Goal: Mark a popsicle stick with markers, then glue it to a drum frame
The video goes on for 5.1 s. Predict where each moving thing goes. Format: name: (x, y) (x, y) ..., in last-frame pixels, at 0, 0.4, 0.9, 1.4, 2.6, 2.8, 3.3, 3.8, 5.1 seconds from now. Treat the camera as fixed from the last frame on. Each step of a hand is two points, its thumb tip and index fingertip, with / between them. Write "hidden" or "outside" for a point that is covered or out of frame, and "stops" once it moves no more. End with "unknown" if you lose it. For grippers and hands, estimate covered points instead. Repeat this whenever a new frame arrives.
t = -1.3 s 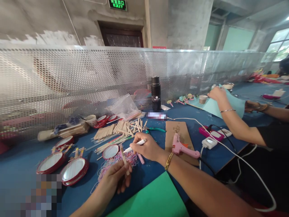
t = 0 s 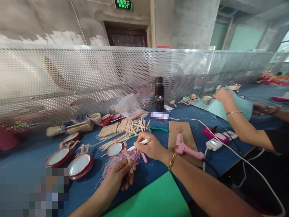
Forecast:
wooden popsicle stick: (129, 157) (129, 157) (129, 157) (129, 157) (128, 157) (128, 158) (125, 154) (125, 157) (103, 150)
white marker: (139, 145) (139, 144) (139, 144) (140, 143) (141, 144) (141, 141) (149, 127) (147, 135) (134, 150)
left hand: (136, 160)/(134, 170) (136, 160)/(134, 170) (137, 159)/(135, 170) (136, 160)/(134, 169) (135, 160)/(133, 169) (135, 159)/(134, 168) (133, 157)/(133, 165) (133, 159)/(133, 163) (116, 147)/(117, 152)
right hand: (136, 144)/(140, 146) (135, 144)/(140, 146) (135, 143)/(140, 146) (136, 143)/(140, 146) (137, 144)/(142, 146) (137, 140)/(139, 142) (143, 128)/(141, 132) (150, 140)/(144, 137) (133, 150)/(127, 148)

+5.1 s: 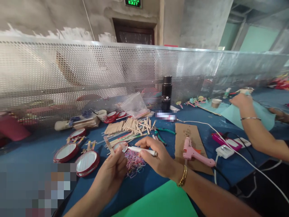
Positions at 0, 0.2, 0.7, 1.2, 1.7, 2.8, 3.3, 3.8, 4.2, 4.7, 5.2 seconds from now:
wooden popsicle stick: (111, 148) (110, 148) (111, 148) (104, 149) (99, 143) (120, 148) (123, 150) (125, 153) (124, 153) (114, 149) (127, 154)
white marker: (142, 151) (141, 151) (138, 150) (136, 152) (126, 153) (150, 150) (151, 152) (150, 152) (150, 152) hidden hidden
white marker cap: (125, 149) (124, 150) (125, 149) (126, 150) (117, 150) (146, 143) (146, 143) (145, 144) hidden hidden hidden
pink marker: (148, 154) (148, 154) (148, 154) (148, 154) (148, 154) (148, 154) (148, 154) (148, 154) (144, 148) (134, 150) (145, 145)
left hand: (123, 146)/(124, 151) (123, 145)/(124, 149) (125, 147)/(119, 159) (125, 148)/(123, 153) (118, 144)/(121, 145) (129, 150)/(135, 155) (132, 151)/(135, 156) (132, 153)/(135, 159) (132, 152)/(135, 159) (131, 149)/(130, 147) (137, 155)/(133, 168)
right hand: (141, 151)/(135, 149) (140, 152)/(138, 152) (137, 154)/(132, 149) (135, 153)/(132, 153) (134, 155)/(130, 155) (150, 145)/(153, 145) (148, 143)/(151, 148) unknown

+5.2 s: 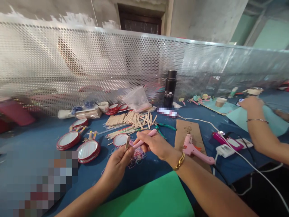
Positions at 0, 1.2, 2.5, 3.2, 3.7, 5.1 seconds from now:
wooden popsicle stick: (126, 146) (128, 141) (135, 145) (133, 149) (131, 147) (131, 146)
pink marker: (145, 138) (150, 134) (149, 135) (148, 135) (146, 143) (145, 142)
left hand: (136, 147)/(132, 159) (132, 144)/(137, 153) (139, 148)/(143, 158) (141, 152)/(141, 162) (141, 149)/(141, 160) (141, 149)/(140, 159)
right hand: (137, 132)/(136, 145) (139, 142)/(141, 137) (133, 146)/(140, 136) (139, 136)/(140, 136) (141, 142)/(144, 146) (141, 141)/(143, 146)

